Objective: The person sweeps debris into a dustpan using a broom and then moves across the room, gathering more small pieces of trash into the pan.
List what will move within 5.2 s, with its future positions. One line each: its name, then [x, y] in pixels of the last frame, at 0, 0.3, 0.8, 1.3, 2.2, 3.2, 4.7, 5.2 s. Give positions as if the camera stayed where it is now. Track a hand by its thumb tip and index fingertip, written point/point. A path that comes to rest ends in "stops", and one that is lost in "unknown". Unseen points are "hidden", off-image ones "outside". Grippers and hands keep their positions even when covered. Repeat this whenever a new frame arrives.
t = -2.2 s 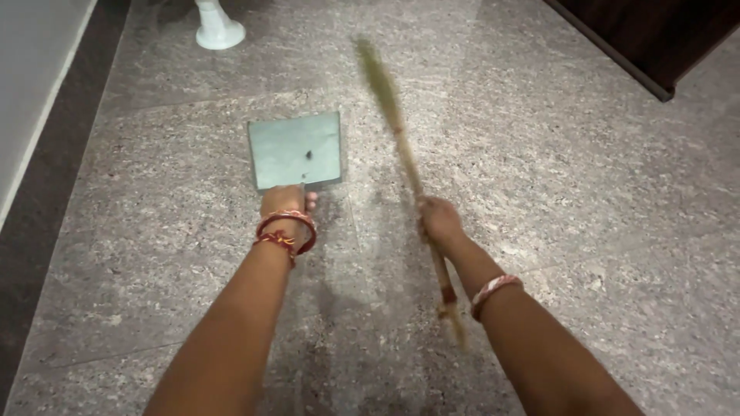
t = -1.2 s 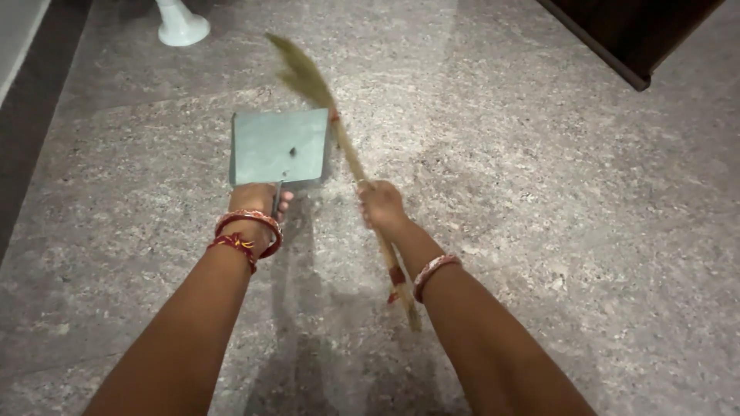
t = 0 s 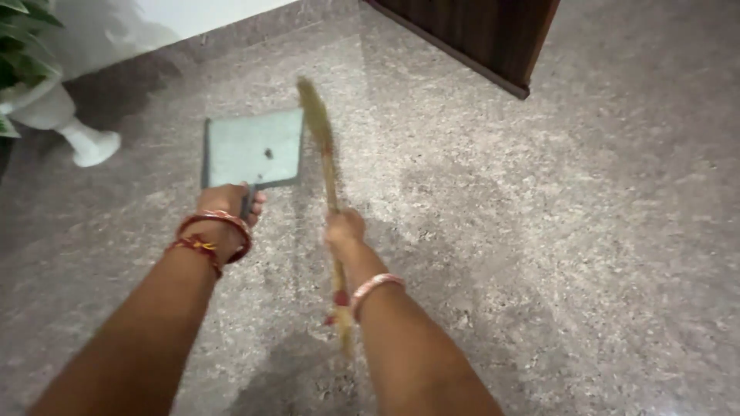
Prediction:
pale green dustpan: [253, 150] [287, 163] [285, 144] [281, 144] [262, 135] [196, 151] [253, 110] [246, 98]
grass broom with red ties: [332, 202] [383, 188] [385, 191] [379, 190] [283, 186] [282, 166] [346, 148] [304, 137]
left hand: [244, 184]/[254, 192] [281, 192]/[289, 199] [283, 171]/[294, 183] [280, 170]/[286, 183] [274, 157]/[278, 164] [203, 171]/[217, 184] [249, 131]/[261, 148] [246, 117]/[253, 133]
right hand: [332, 205]/[332, 213] [381, 202]/[377, 210] [382, 206]/[382, 207] [375, 205]/[379, 208] [325, 221]/[325, 227] [292, 168]/[289, 167] [342, 156]/[343, 159] [311, 156]/[311, 153]

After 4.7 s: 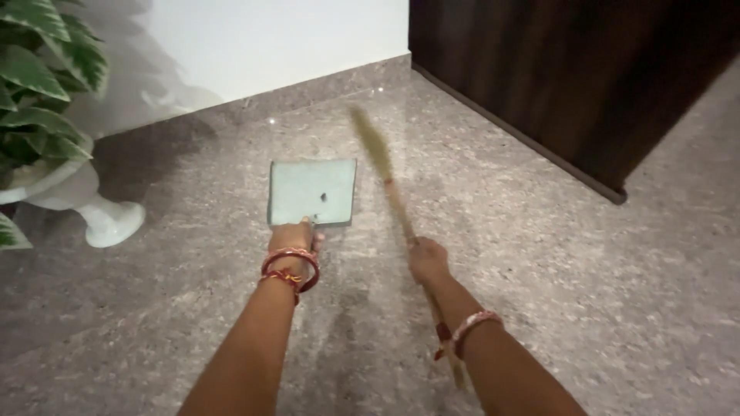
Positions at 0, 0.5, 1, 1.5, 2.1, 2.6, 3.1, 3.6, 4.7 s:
pale green dustpan: [312, 193] [300, 173] [263, 185] [273, 187] [285, 186] [292, 183] [297, 176] [291, 179] [264, 190]
grass broom with red ties: [409, 233] [359, 217] [361, 203] [377, 204] [372, 206] [402, 215] [410, 224] [362, 221] [331, 198]
left hand: [306, 219]/[318, 239] [298, 196]/[303, 214] [267, 212]/[275, 224] [275, 214]/[283, 225] [283, 214]/[289, 222] [287, 211]/[293, 219] [291, 204]/[300, 217] [290, 205]/[299, 216] [274, 214]/[281, 223]
right hand: [405, 244]/[404, 244] [369, 242]/[367, 236] [358, 220]/[358, 216] [370, 211]/[369, 212] [375, 215]/[372, 218] [392, 223]/[390, 227] [397, 232]/[398, 234] [367, 244]/[365, 240] [346, 222]/[348, 216]

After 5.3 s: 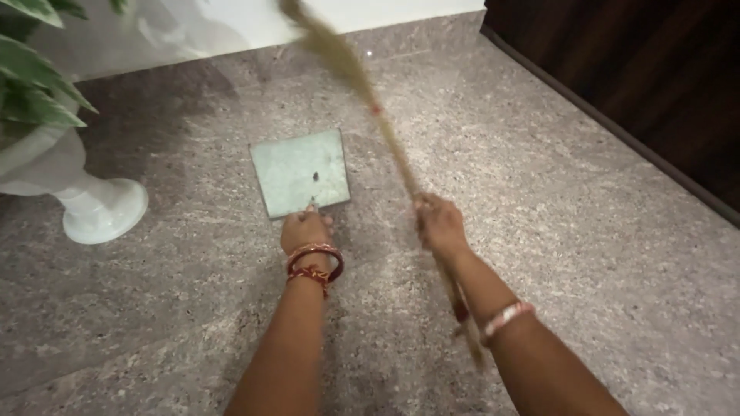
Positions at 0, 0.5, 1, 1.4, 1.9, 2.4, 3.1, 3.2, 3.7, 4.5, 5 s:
pale green dustpan: [301, 173] [302, 178] [309, 175] [312, 169] [258, 174] [276, 171] [297, 165] [300, 165] [348, 173] [440, 194] [443, 197]
grass broom with red ties: [408, 177] [431, 176] [450, 179] [446, 178] [440, 171] [462, 194] [443, 201] [435, 200] [452, 214] [506, 254] [507, 266]
left hand: [311, 207]/[318, 216] [310, 209]/[324, 222] [311, 208]/[320, 216] [310, 204]/[321, 214] [269, 212]/[276, 214] [285, 209]/[292, 214] [298, 205]/[308, 210] [300, 205]/[307, 209] [336, 210]/[343, 216] [416, 219]/[421, 237] [419, 223]/[421, 240]
right hand: [418, 204]/[412, 199] [433, 194]/[427, 193] [443, 194]/[438, 194] [442, 194]/[436, 194] [437, 194]/[433, 190] [449, 211]/[446, 210] [427, 222]/[426, 222] [422, 215]/[426, 218] [437, 232]/[437, 236] [488, 260]/[490, 267] [484, 276]/[486, 281]

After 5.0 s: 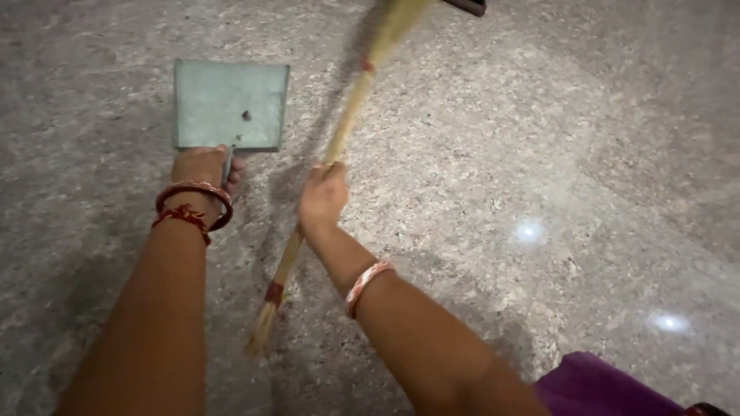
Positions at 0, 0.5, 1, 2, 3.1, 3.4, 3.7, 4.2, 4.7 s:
pale green dustpan: [230, 106] [251, 98] [292, 99] [421, 123] [489, 151] [504, 150] [532, 137] [551, 143] [598, 149]
grass broom with red ties: [336, 144] [347, 157] [387, 170] [531, 214] [602, 215] [572, 194] [643, 185] [645, 199] [681, 218]
left hand: [224, 147]/[238, 163] [244, 139]/[256, 152] [282, 140]/[292, 155] [399, 158]/[404, 168] [460, 183]/[462, 199] [477, 183]/[479, 201] [504, 166]/[506, 186] [527, 178]/[528, 193] [576, 188]/[576, 202]
right hand: [322, 164]/[328, 169] [337, 176]/[339, 181] [378, 190]/[378, 195] [520, 230]/[512, 235] [590, 231]/[575, 237] [575, 228]/[568, 236] [651, 194]/[640, 204] [648, 220]/[641, 229] [680, 237]/[665, 240]

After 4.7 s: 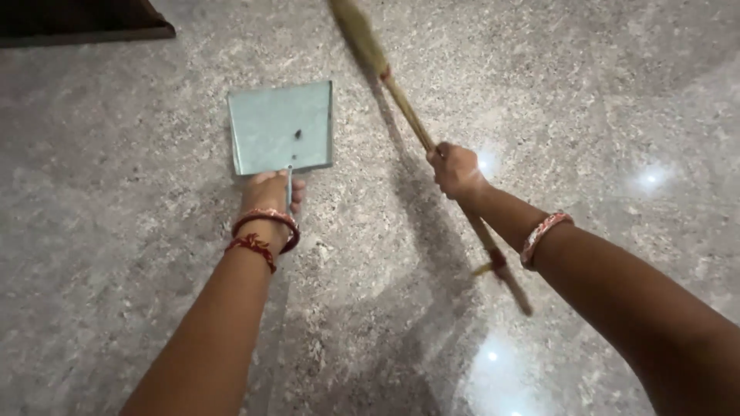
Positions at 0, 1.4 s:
pale green dustpan: [281, 128] [312, 130]
grass broom with red ties: [424, 139] [411, 175]
left hand: [286, 171]/[299, 182] [314, 170]/[327, 182]
right hand: [428, 157]/[430, 162] [435, 197]/[435, 188]

